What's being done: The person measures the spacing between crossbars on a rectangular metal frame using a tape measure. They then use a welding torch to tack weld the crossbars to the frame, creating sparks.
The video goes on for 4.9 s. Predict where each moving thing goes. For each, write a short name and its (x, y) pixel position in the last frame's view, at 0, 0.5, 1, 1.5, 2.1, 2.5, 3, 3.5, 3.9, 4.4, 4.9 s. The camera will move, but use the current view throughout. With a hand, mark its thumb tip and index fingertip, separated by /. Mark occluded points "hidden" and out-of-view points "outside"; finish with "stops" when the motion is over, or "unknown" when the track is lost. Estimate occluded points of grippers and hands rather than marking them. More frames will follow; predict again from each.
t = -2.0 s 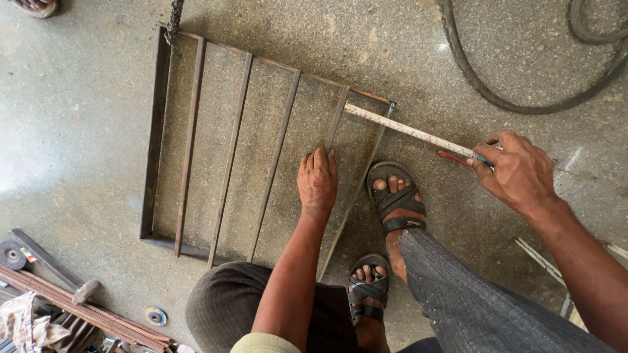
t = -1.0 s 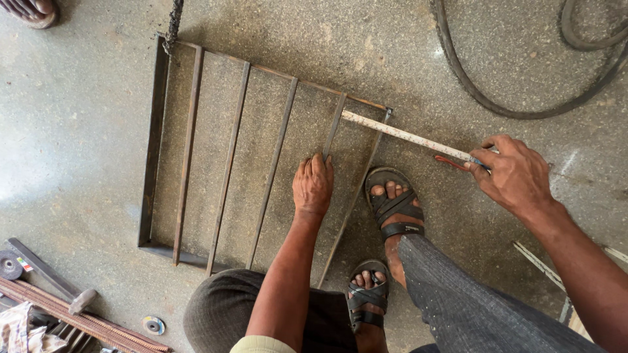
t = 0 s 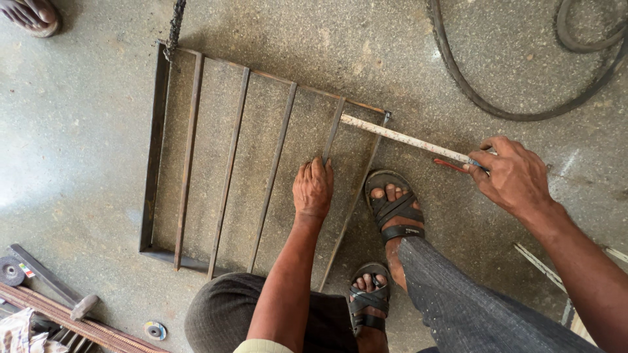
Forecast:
blue tape measure: (482, 166) (481, 164) (490, 156) (440, 180) stops
welding electrode holder with cable: hidden hidden hidden hidden outside outside (517, 9) (494, 90) (486, 82) (457, 103) (440, 126)
right hand: (470, 173)/(473, 160) (469, 172)/(473, 159) (473, 166)/(477, 148) (377, 115)/(374, 100) (364, 103)/(360, 94) outside (488, 44)/outside (471, 59)/(470, 60) (455, 60)/(457, 67) (437, 118)/(444, 88) (423, 146)/(445, 101)

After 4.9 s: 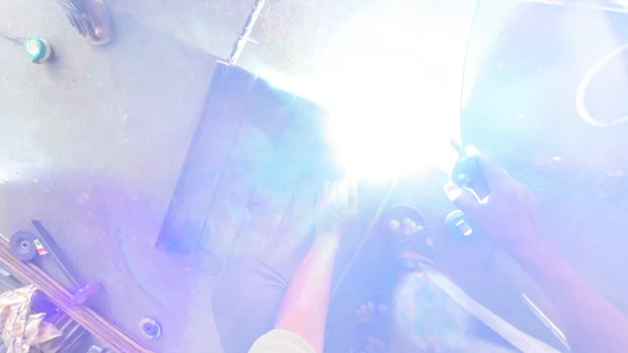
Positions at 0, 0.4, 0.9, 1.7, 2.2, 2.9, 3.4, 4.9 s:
blue tape measure: (459, 225) (459, 225) (459, 225) (459, 225) (459, 225) (459, 225) (459, 225) (441, 213)
welding electrode holder with cable: (471, 175) (438, 207) (429, 206) (428, 205) (428, 206) (430, 209) (483, 152) hidden
left hand: (354, 186)/(347, 188) (353, 183)/(347, 185) (354, 183)/(346, 183) (355, 183)/(347, 183) (355, 189)/(351, 186) (358, 187)/(351, 188) (356, 189)/(349, 191) (315, 252)/(311, 249)
right hand: (451, 190)/(475, 152) (410, 213)/(441, 202) (400, 214)/(432, 199) (400, 214)/(430, 197) (399, 215)/(430, 196) (403, 215)/(435, 197) (512, 130)/(493, 132) (464, 205)/(483, 190)

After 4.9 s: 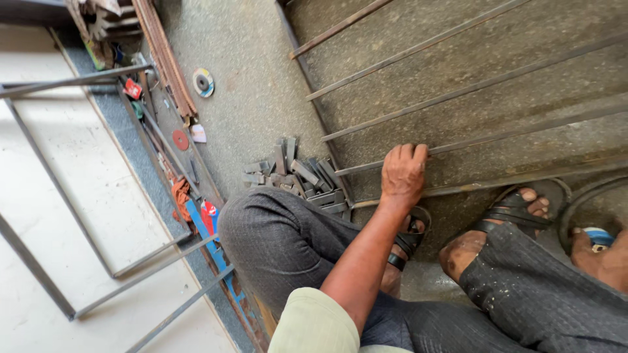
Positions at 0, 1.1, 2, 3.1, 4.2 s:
blue tape measure: (597, 239) (547, 207) outside outside outside
left hand: (421, 158)/(422, 152) (513, 185)/(488, 200) (505, 117)/(505, 90) (491, 105)/(488, 100) (490, 110)/(486, 102)
right hand: (579, 242)/(619, 249) (501, 206)/(538, 184) (611, 274)/(624, 270) (605, 264)/(617, 260) (611, 273)/outside

